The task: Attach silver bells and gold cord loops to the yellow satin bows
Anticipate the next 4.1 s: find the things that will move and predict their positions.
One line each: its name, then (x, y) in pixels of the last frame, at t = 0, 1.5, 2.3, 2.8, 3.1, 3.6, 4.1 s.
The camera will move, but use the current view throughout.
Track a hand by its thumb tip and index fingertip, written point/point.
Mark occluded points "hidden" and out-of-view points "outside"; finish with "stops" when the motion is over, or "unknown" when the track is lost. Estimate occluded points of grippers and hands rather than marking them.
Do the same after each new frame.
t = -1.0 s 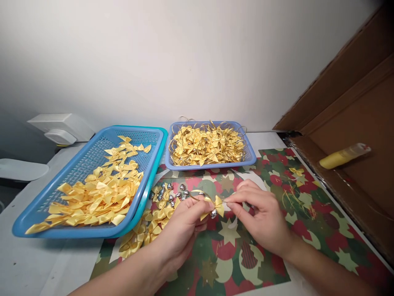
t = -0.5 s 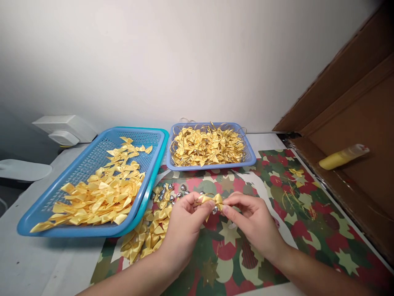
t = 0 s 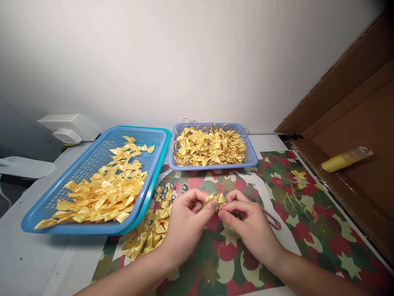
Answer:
yellow satin bow with silver bell and gold cord: (216, 201) (213, 193) (215, 193) (221, 202) stops
left hand: (217, 201)/(209, 208) (215, 193)/(208, 201) (215, 192)/(208, 198) (223, 206)/(220, 200) (220, 203)/(215, 198) (218, 204)/(215, 200) (217, 202)/(215, 201)
right hand: (218, 209)/(218, 218) (257, 207)/(250, 211) (254, 212)/(242, 218) (243, 199)/(233, 199) (231, 202)/(220, 203) (229, 206)/(227, 214) (231, 207)/(226, 212)

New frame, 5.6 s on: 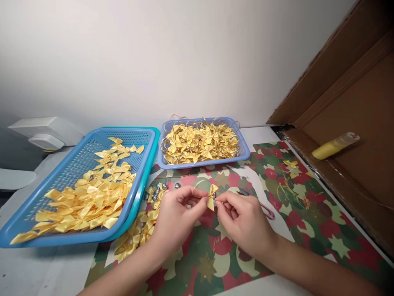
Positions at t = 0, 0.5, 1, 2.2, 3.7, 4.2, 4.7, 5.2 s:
left hand: (208, 198)/(208, 199) (213, 199)/(207, 194) (211, 197)/(206, 198) (212, 197)/(206, 200) (210, 194)/(207, 204) (210, 198)/(208, 207) (209, 201)/(210, 210) (208, 194)/(206, 208)

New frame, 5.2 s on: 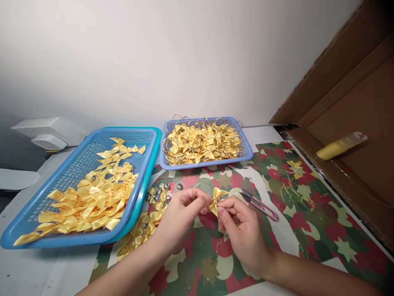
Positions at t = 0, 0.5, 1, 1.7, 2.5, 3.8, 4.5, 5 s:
yellow satin bow with silver bell and gold cord: (216, 201) (217, 201) (212, 194) (216, 194) (210, 191) (214, 206) (216, 205) (207, 201)
left hand: (211, 196)/(209, 210) (212, 202)/(210, 211) (208, 195)/(205, 204) (214, 194)/(211, 205) (212, 194)/(208, 202) (212, 210)/(210, 215) (207, 224)/(226, 194) (221, 208)/(212, 205)
right hand: (220, 207)/(217, 217) (219, 209)/(218, 220) (217, 207)/(213, 209) (218, 201)/(214, 207) (236, 204)/(231, 199) (235, 186)/(231, 190) (225, 198)/(226, 204) (221, 197)/(222, 204)

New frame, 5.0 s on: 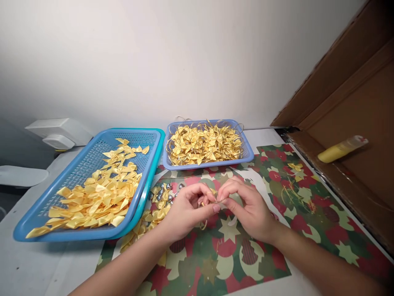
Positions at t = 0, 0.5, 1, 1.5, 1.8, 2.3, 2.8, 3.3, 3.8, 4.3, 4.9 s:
left hand: (221, 207)/(213, 204) (219, 202)/(218, 188) (217, 194)/(219, 203) (216, 196)/(213, 210) (216, 195)/(213, 211) (217, 200)/(221, 208) (216, 197)/(215, 212) (215, 195)/(218, 204) (215, 192)/(213, 208) (214, 192)/(211, 189) (216, 201)/(209, 203)
right hand: (221, 196)/(223, 204) (223, 194)/(222, 200) (219, 194)/(216, 195) (219, 191)/(223, 197) (219, 192)/(222, 199) (219, 191)/(221, 198) stops

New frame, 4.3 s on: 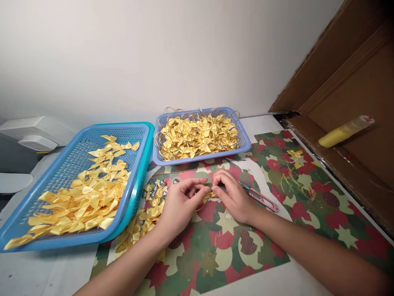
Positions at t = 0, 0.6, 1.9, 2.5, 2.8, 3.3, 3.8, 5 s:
left hand: (209, 187)/(207, 183) (212, 195)/(205, 198) (210, 197)/(209, 200) (212, 194)/(212, 196) (211, 192)/(214, 194) (208, 187)/(211, 194) (208, 189)/(212, 193) (212, 189)/(208, 203)

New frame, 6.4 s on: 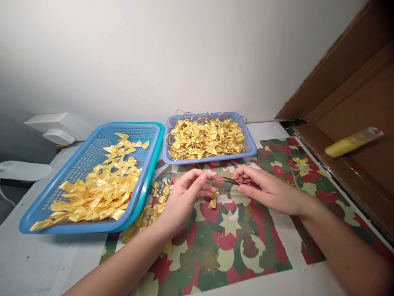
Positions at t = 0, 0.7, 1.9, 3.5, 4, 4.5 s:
pink thread snips: (239, 183) (226, 191) (251, 178) hidden (247, 176) (247, 176)
left hand: (207, 173)/(212, 181) (214, 179)/(214, 184) (211, 178)/(214, 184) unknown
right hand: (238, 185)/(236, 185) (225, 189)/(227, 192) (248, 177)/(254, 179) (254, 174)/(245, 179) (356, 157)/(354, 160) (350, 158)/(348, 162)

